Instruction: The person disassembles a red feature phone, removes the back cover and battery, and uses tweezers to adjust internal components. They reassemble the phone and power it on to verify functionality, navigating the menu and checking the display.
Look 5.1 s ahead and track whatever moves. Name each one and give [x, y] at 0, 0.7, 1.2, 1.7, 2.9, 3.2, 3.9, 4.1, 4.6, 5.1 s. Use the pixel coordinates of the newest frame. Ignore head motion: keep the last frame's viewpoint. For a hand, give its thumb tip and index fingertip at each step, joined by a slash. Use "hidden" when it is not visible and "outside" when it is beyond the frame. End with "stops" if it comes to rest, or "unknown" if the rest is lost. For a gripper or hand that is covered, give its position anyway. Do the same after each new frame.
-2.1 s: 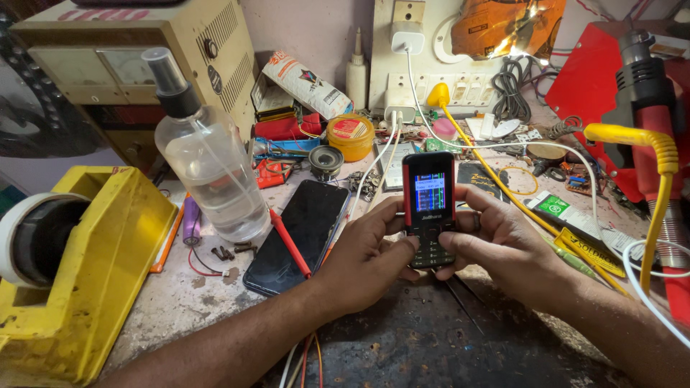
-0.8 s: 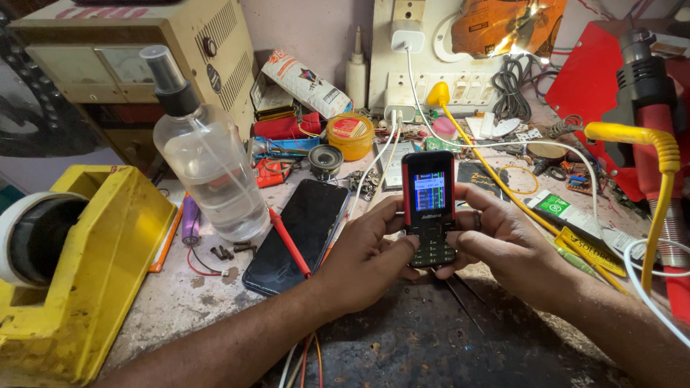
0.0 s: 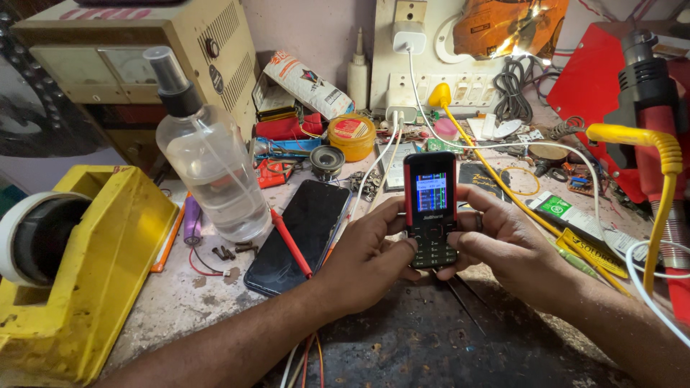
left hand: [415, 243]/[430, 207] [416, 234]/[432, 210] [417, 228]/[429, 210] [414, 224]/[430, 213] [422, 232]/[435, 206] [423, 233]/[435, 208] [424, 236]/[435, 208] [419, 235]/[432, 206] [421, 235]/[433, 208] [425, 239]/[434, 207]
right hand: [453, 238]/[426, 198] [452, 238]/[428, 198] [449, 237]/[425, 201] [452, 227]/[426, 201] [443, 242]/[426, 205] stops

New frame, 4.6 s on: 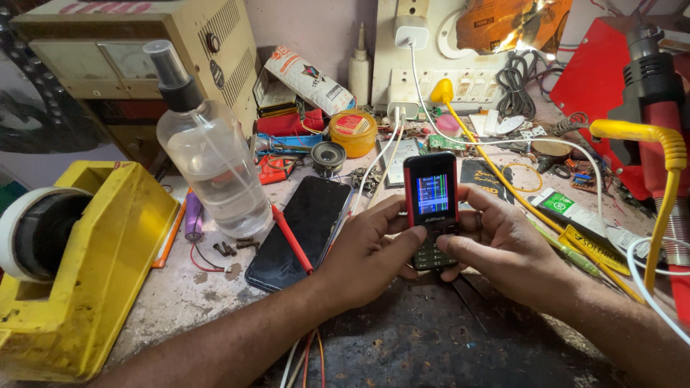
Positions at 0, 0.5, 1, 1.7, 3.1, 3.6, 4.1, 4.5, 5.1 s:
right hand: [442, 241]/[426, 203] [445, 237]/[430, 204] [444, 237]/[429, 203] [445, 238]/[430, 204] [450, 227]/[425, 203] [452, 228]/[425, 206] stops

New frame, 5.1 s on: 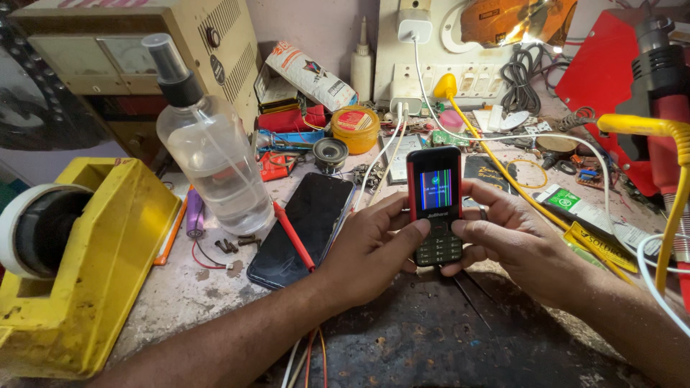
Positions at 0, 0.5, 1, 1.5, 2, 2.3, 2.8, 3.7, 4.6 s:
left hand: [425, 226]/[438, 197] [423, 232]/[436, 197] [423, 233]/[435, 197] [417, 245]/[434, 193] [421, 240]/[430, 189] [424, 237]/[433, 185] [424, 236]/[433, 188] [417, 255]/[427, 179] [420, 254]/[422, 176]
right hand: [459, 225]/[430, 196] [455, 232]/[429, 195] [454, 232]/[429, 195] [454, 233]/[430, 193] [455, 230]/[430, 187] [450, 238]/[437, 168] [464, 226]/[440, 172] [449, 260]/[445, 163] [455, 256]/[439, 166]

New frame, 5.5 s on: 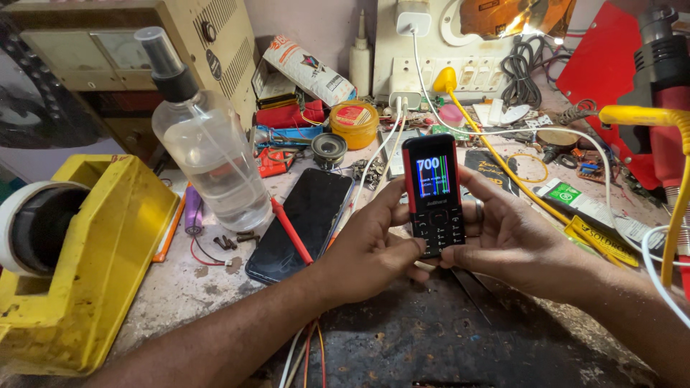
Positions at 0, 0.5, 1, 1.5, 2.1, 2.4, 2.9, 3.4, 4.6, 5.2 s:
right hand: [447, 258]/[433, 164] [450, 236]/[433, 165] [450, 234]/[434, 167] [451, 240]/[435, 170] [452, 238]/[432, 172] [460, 240]/[431, 163] [464, 241]/[433, 163] [463, 242]/[433, 170] stops

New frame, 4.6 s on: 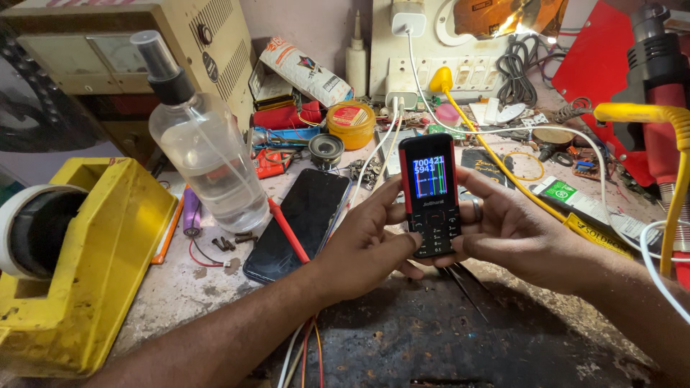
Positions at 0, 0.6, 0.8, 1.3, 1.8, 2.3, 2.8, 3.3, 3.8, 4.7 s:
left hand: [413, 239]/[417, 170] [412, 234]/[423, 167] [421, 232]/[422, 169] [422, 228]/[424, 174] [421, 227]/[429, 188] [420, 219]/[429, 195] [420, 218]/[430, 195] [426, 228]/[425, 193] [429, 230]/[427, 196] [427, 231]/[434, 194]
right hand: [457, 238]/[432, 167] [455, 240]/[431, 166] [453, 240]/[427, 166] [450, 239]/[424, 167] [446, 235]/[422, 177] [445, 227]/[423, 196] [449, 218]/[423, 196] [449, 221]/[425, 197] [446, 221]/[424, 197] [446, 219]/[426, 184]

